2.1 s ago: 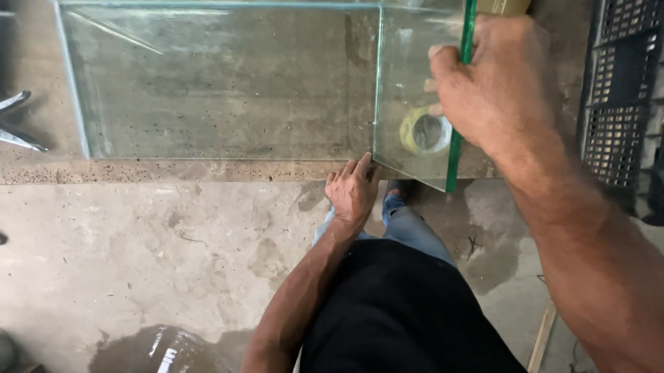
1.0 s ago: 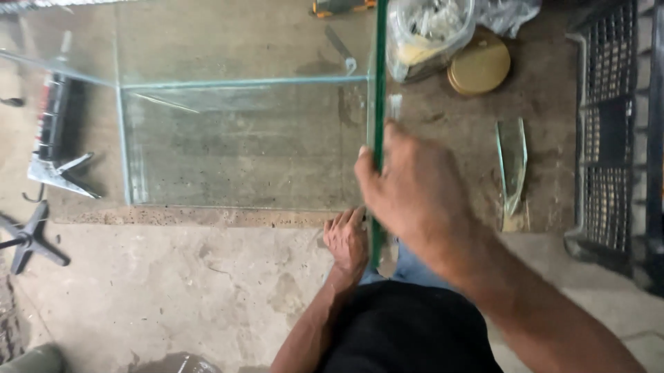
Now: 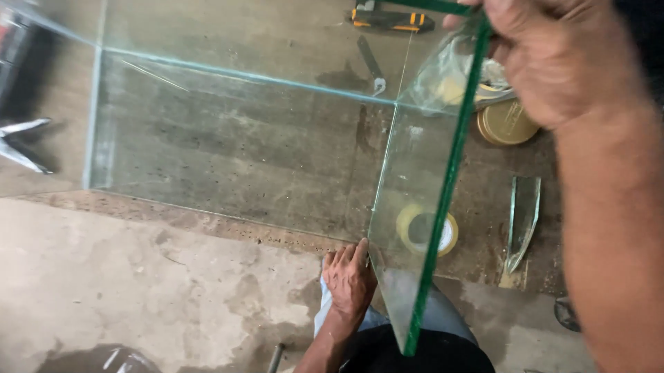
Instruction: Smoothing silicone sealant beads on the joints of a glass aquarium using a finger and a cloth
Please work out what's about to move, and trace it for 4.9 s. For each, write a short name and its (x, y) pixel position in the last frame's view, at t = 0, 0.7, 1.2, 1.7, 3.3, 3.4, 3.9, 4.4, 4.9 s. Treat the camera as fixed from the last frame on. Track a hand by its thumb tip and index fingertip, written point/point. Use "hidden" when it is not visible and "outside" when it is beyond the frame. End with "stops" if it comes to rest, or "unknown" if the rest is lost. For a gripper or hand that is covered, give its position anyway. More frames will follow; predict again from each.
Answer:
rectangular green-edged glass side panel: (415, 176) (428, 172) (432, 179) (427, 182) (576, 244) (546, 248) (452, 206) (445, 182) (436, 178)
left hand: (360, 254)/(366, 241) (363, 251)/(362, 237) (362, 248)/(361, 238) (370, 251)/(364, 243) (440, 150)/(444, 184) (423, 146)/(428, 184) (376, 274)/(375, 225) (376, 258)/(371, 227) (372, 252)/(370, 223)
right hand: outside outside (520, 63)/(506, 13) (442, 139)/(436, 137) outside/(648, 287) (648, 325)/(600, 290) (502, 255)/(492, 240) (456, 232)/(459, 218) (441, 225)/(447, 210)

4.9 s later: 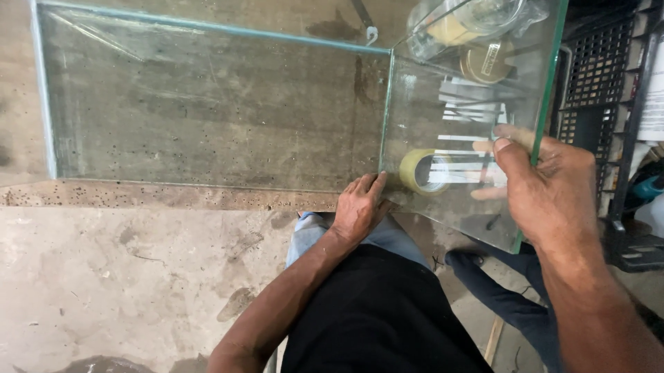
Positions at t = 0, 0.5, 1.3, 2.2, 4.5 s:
rectangular green-edged glass side panel: (460, 114) (453, 113) (440, 105) (440, 106) (504, 191)
left hand: (387, 201)/(384, 173) (388, 200)/(382, 171) (385, 198)/(380, 171) (385, 197)/(377, 171) (381, 219)/(382, 179)
right hand: (497, 144)/(492, 134) (487, 144)/(479, 139) (460, 136)/(459, 126) (461, 91)/(457, 95) (610, 213)/(578, 184)

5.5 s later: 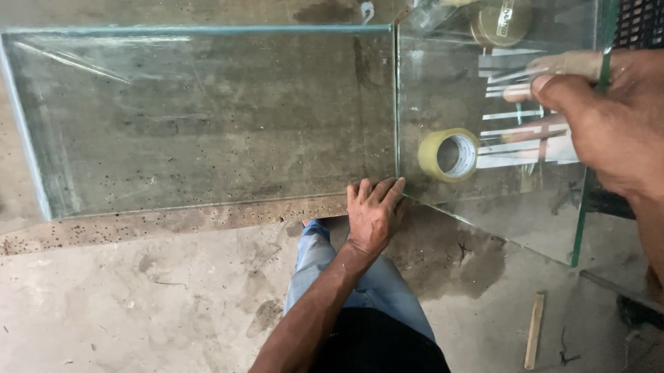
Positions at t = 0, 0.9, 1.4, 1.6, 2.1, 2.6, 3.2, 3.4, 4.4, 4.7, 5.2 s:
rectangular green-edged glass side panel: (490, 104) (487, 100) (487, 97) (480, 99) (472, 97) (484, 92) (492, 85) (491, 84) (489, 89) (479, 89) (476, 91)
right hand: (540, 71)/(531, 73) (530, 61)/(523, 58) (528, 59)/(519, 57) (523, 64)/(515, 66) (505, 62)/(491, 63) (523, 36)/(514, 8) outside outside outside outside outside

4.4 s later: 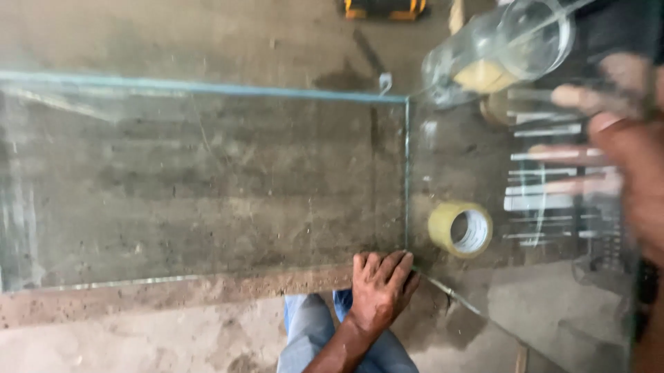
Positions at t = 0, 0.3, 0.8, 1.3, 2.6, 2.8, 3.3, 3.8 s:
rectangular green-edged glass side panel: (514, 186) (506, 189) (503, 191) (490, 196) (469, 184) (480, 186) (472, 186) (475, 182)
left hand: (420, 270)/(411, 257) (421, 267)/(411, 255) (420, 266)/(411, 257) (433, 278)/(417, 248) (423, 254)/(409, 253) (430, 255)/(421, 248) (421, 254)/(414, 252) (444, 265)/(420, 253)
right hand: (594, 117)/(602, 72) (583, 119)/(587, 51) (587, 114)/(579, 72) (614, 88)/(561, 58) outside outside outside/(594, 19) outside

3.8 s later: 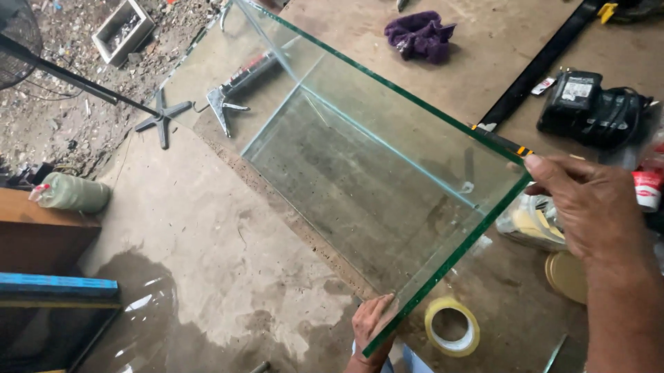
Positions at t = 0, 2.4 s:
rectangular green-edged glass side panel: (441, 259) (420, 252)
left hand: (398, 313)/(393, 297) (375, 323)/(380, 305)
right hand: (531, 159)/(527, 163) (540, 157)/(555, 176)

